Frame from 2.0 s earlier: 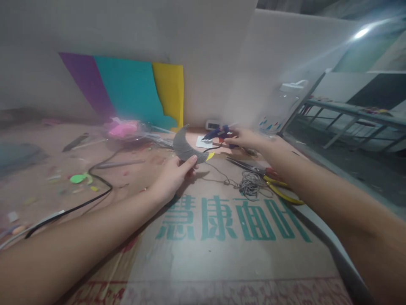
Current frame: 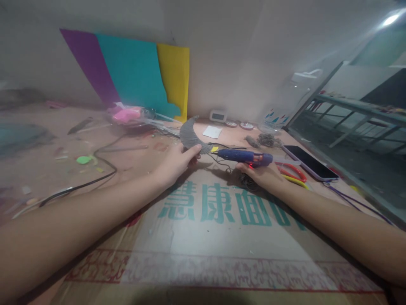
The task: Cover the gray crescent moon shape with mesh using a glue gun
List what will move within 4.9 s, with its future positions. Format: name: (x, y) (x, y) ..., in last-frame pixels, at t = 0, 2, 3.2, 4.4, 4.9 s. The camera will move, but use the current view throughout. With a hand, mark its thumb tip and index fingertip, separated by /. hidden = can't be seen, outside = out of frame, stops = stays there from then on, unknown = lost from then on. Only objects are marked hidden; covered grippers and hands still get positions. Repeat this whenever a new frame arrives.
blue hot glue gun: (244, 157) (247, 157) (253, 146) (222, 116) (219, 121)
right hand: (233, 164)/(236, 163) (232, 160)/(241, 164) (240, 151)/(241, 158) (218, 128)/(219, 127) (215, 131)/(220, 131)

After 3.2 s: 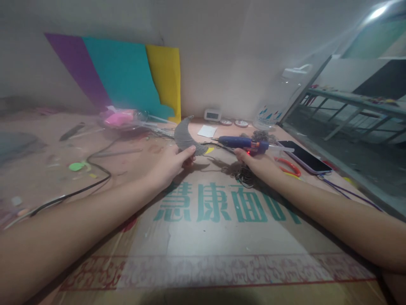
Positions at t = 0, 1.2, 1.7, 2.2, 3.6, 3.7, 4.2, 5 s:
gray yarn-wrapped crescent moon: (184, 139) (184, 140) (184, 139) (184, 139) (188, 141) (187, 140) (193, 145) (202, 148)
blue hot glue gun: (244, 144) (215, 115) (212, 120) stops
left hand: (196, 147)/(193, 157) (198, 147)/(193, 160) (198, 148)/(193, 160) (197, 147)/(193, 159) (200, 150)/(197, 159) (200, 149)/(197, 158) (203, 154)/(200, 161) (201, 144)/(199, 166)
right hand: (234, 149)/(236, 156) (212, 127)/(213, 126) (209, 130)/(214, 130) unknown

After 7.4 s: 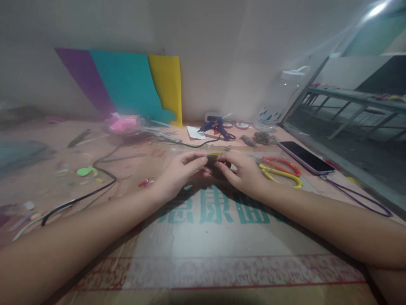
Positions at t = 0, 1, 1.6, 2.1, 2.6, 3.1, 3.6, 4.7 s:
gray yarn-wrapped crescent moon: (211, 163) (210, 173) (214, 173) (218, 167) (218, 167) (217, 167) (212, 165) (216, 162)
left hand: (210, 159)/(209, 159) (208, 159)/(202, 163) (209, 166)/(205, 169) (211, 169)/(213, 165) (212, 169)/(212, 170) (210, 169)/(211, 171) (203, 162)/(207, 154) (210, 162)/(211, 168)
right hand: (217, 164)/(216, 166) (217, 159)/(221, 160) (220, 160)/(220, 157) (219, 168)/(212, 163) (221, 166)/(210, 165) (220, 167)/(211, 168) (216, 164)/(211, 165) (223, 164)/(208, 164)

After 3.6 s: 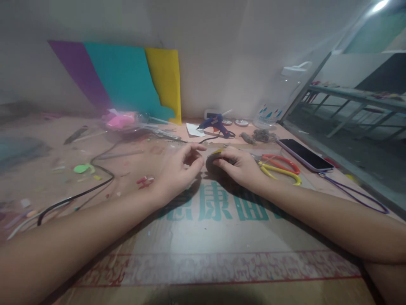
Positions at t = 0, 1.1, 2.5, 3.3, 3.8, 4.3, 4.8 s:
gray yarn-wrapped crescent moon: (211, 163) (215, 160) (213, 164) (208, 168) (212, 154) stops
tangled gray yarn: hidden hidden hidden (227, 167) (222, 169) (221, 173) (218, 164)
left hand: (203, 159)/(206, 151) (209, 159)/(210, 165) (194, 151)/(197, 149) (205, 154)/(200, 160) (203, 160)/(206, 158) (201, 159)/(203, 159) (203, 161)/(208, 163)
right hand: (215, 161)/(210, 162) (223, 162)/(207, 161) (216, 154)/(216, 158) (225, 144)/(227, 150) (216, 161)/(211, 163) (221, 153)/(214, 162) (218, 151)/(212, 168)

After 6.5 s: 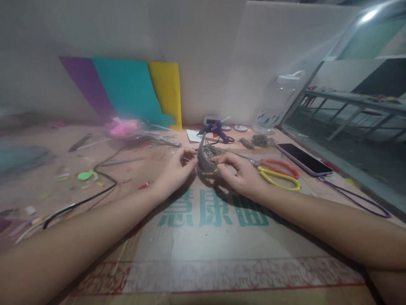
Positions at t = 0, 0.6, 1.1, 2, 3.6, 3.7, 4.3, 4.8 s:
gray yarn-wrapped crescent moon: (203, 159) (203, 160) (194, 170) (200, 170) (193, 160) (193, 159) (192, 157) (189, 153)
tangled gray yarn: (211, 153) (211, 159) (210, 160) (262, 163) (268, 168) stops
left hand: (198, 157)/(196, 157) (199, 155)/(199, 155) (198, 154)/(201, 152) (199, 157)/(200, 151) (191, 151)/(194, 143) (190, 150)/(193, 141) (189, 147)/(193, 139) (203, 156)/(198, 151)
right hand: (218, 167)/(219, 169) (216, 176)/(214, 179) (229, 147)/(222, 157) (237, 151)/(236, 154) (241, 134)/(252, 138) (238, 139)/(251, 144) (216, 170)/(218, 178) (215, 169)/(214, 172)

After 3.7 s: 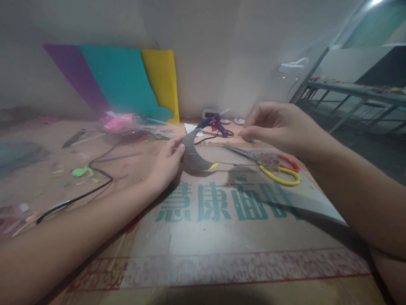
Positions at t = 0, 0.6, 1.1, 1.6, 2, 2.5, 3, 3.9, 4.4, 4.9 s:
gray yarn-wrapped crescent moon: (191, 153) (190, 151) (186, 147) (192, 153) (190, 150) (192, 153) (192, 152) (191, 150) (190, 149) (188, 144)
left hand: (188, 144)/(191, 135) (186, 141)/(190, 132) (200, 150)/(196, 145) (200, 153)/(199, 147) (198, 151)/(197, 146) (201, 153)/(198, 145) (200, 152)/(198, 144) (199, 151)/(198, 144) (199, 151)/(197, 141) (197, 148)/(195, 141)
right hand: (237, 131)/(250, 136) (214, 164)/(216, 172) (213, 163)/(212, 167) (212, 162)/(212, 167) (214, 158)/(211, 160) (209, 169)/(210, 175) (220, 154)/(213, 154) (226, 159)/(216, 153) (225, 160)/(221, 157) (225, 157)/(224, 159)

